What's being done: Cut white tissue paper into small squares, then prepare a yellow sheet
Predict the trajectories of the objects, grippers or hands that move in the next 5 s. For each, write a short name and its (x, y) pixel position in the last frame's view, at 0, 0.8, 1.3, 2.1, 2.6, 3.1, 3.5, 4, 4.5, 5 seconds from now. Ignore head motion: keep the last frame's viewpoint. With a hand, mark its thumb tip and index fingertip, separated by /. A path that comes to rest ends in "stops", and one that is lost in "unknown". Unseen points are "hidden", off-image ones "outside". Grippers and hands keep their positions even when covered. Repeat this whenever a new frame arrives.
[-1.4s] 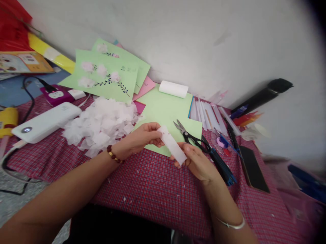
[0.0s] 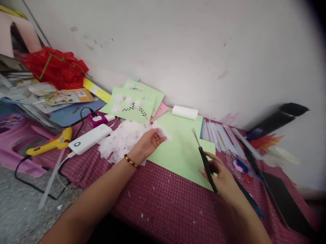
white tissue paper strip: (161, 132) (163, 135) (166, 137) (169, 140) (174, 148) (175, 150) (179, 155) (148, 133) (118, 149) (121, 153)
black-handled scissors: (204, 159) (187, 170) (188, 168) (185, 166) (187, 164) (188, 163) (190, 162) (183, 157) (137, 161) (140, 168)
left hand: (160, 130)/(158, 130) (160, 130)/(159, 130) (168, 136)/(168, 137) (173, 140)/(173, 143) (178, 147)/(179, 155) (177, 148)/(175, 156) (182, 156)/(177, 164) (150, 137)/(146, 136) (115, 151)/(116, 152) (118, 157)/(121, 156)
right hand: (200, 168)/(202, 155) (199, 182)/(184, 175) (198, 177)/(181, 171) (198, 172)/(175, 168) (197, 170)/(181, 170) (196, 171)/(183, 168) (198, 169)/(187, 168) (192, 165)/(179, 163) (142, 170)/(138, 177) (138, 185)/(139, 167)

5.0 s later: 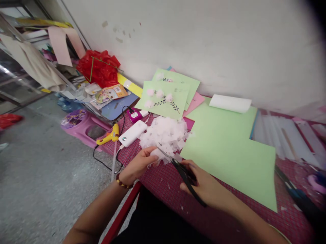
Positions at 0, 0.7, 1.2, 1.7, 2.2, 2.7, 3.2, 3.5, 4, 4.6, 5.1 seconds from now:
white tissue paper strip: (161, 153) (164, 151) (163, 145) (167, 147) (166, 148) (163, 141) (166, 147) (163, 144) (187, 147) (188, 166) (191, 173)
black-handled scissors: (181, 170) (185, 165) (191, 161) (187, 166) (186, 161) (189, 165) (188, 163) (199, 162) (224, 162) stops
left hand: (159, 158)/(161, 155) (166, 155)/(165, 154) (160, 143)/(157, 145) (166, 147)/(164, 145) (165, 151)/(163, 149) (162, 142)/(157, 145) (168, 150)/(164, 151) (162, 145)/(160, 149) (186, 150)/(181, 153) (186, 164)/(185, 171) (184, 177)/(183, 181)
right hand: (180, 185)/(178, 167) (189, 175)/(185, 175) (197, 174)/(189, 173) (191, 176)/(185, 176) (188, 171)/(188, 176) (191, 179)/(187, 177) (184, 175)/(184, 172) (198, 180)/(193, 166) (231, 173)/(225, 164) (190, 169)/(187, 168) (196, 165)/(197, 170)

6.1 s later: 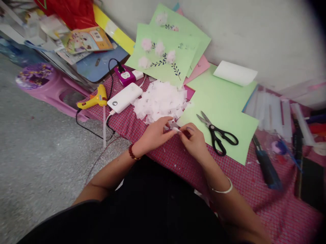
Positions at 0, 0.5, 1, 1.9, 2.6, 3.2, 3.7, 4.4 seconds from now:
small white tissue square: (175, 128) (187, 129) (190, 130) (198, 122) (187, 122) hidden hidden hidden
left hand: (176, 131)/(176, 122) (185, 129)/(185, 121) (190, 134)/(189, 134) (169, 114)/(171, 117) (188, 125)/(188, 120) (166, 92)/(168, 91) (173, 100)/(174, 101) (183, 128)/(184, 131)
right hand: (180, 132)/(179, 134) (190, 132)/(190, 134) (189, 131)/(190, 135) (200, 122)/(199, 124) (185, 128)/(185, 124) (185, 130)/(180, 124) (186, 127)/(182, 125) (194, 124)/(192, 131)

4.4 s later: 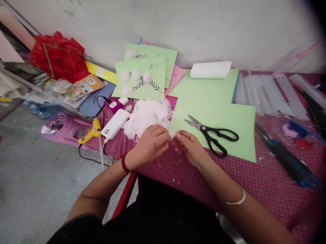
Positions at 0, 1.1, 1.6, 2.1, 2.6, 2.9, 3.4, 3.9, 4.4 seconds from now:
small white tissue square: (172, 136) (173, 137) (162, 110) hidden hidden hidden hidden hidden hidden
small white tissue square: hidden hidden hidden (152, 142) (153, 137) (160, 134) (162, 125) hidden hidden
left hand: (166, 140)/(168, 143) (173, 140)/(171, 148) (141, 114)/(144, 115) (147, 141)/(145, 140) (149, 140)/(149, 143) (152, 138)/(152, 141) (125, 108)/(131, 106) (138, 101)/(135, 98) (133, 100)/(133, 101)
right hand: (175, 134)/(175, 141) (173, 138)/(174, 140) (164, 115)/(165, 116) (157, 140)/(155, 139) (153, 140)/(156, 133) (158, 135)/(160, 138) (166, 134)/(161, 121) (167, 131)/(165, 129) (168, 132)/(165, 128)

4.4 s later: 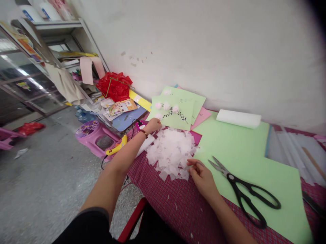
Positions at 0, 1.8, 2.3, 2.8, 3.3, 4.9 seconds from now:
black-handled scissors: (237, 183) (258, 189) outside (323, 162) stops
plain light green paper sheet: (246, 181) (246, 181) (246, 181) (246, 181) (246, 170) hidden
left hand: (161, 127)/(161, 128) (254, 243)/outside (233, 208)/(235, 202) (237, 216)/(235, 205) (237, 210)/(236, 202) unknown
right hand: (191, 168)/(187, 162) (256, 190)/(251, 179) (325, 195)/(325, 186) (284, 156)/(288, 150) outside (204, 119)/(206, 117)

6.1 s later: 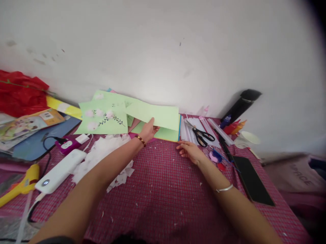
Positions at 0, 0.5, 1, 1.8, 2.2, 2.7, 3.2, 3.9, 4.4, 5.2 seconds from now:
left hand: (156, 118)/(157, 120) (170, 140)/(174, 134) (174, 141)/(173, 132) (168, 127)/(162, 129) (172, 137)/(168, 134) (169, 136)/(168, 133) (170, 135)/(167, 134) (169, 135)/(167, 133) (167, 128)/(164, 131) (170, 129)/(175, 122)
right hand: (180, 146)/(177, 144) (181, 147)/(177, 144) (182, 145)/(178, 142) (179, 131)/(178, 131) (170, 130)/(173, 131) (171, 132)/(173, 132) stops

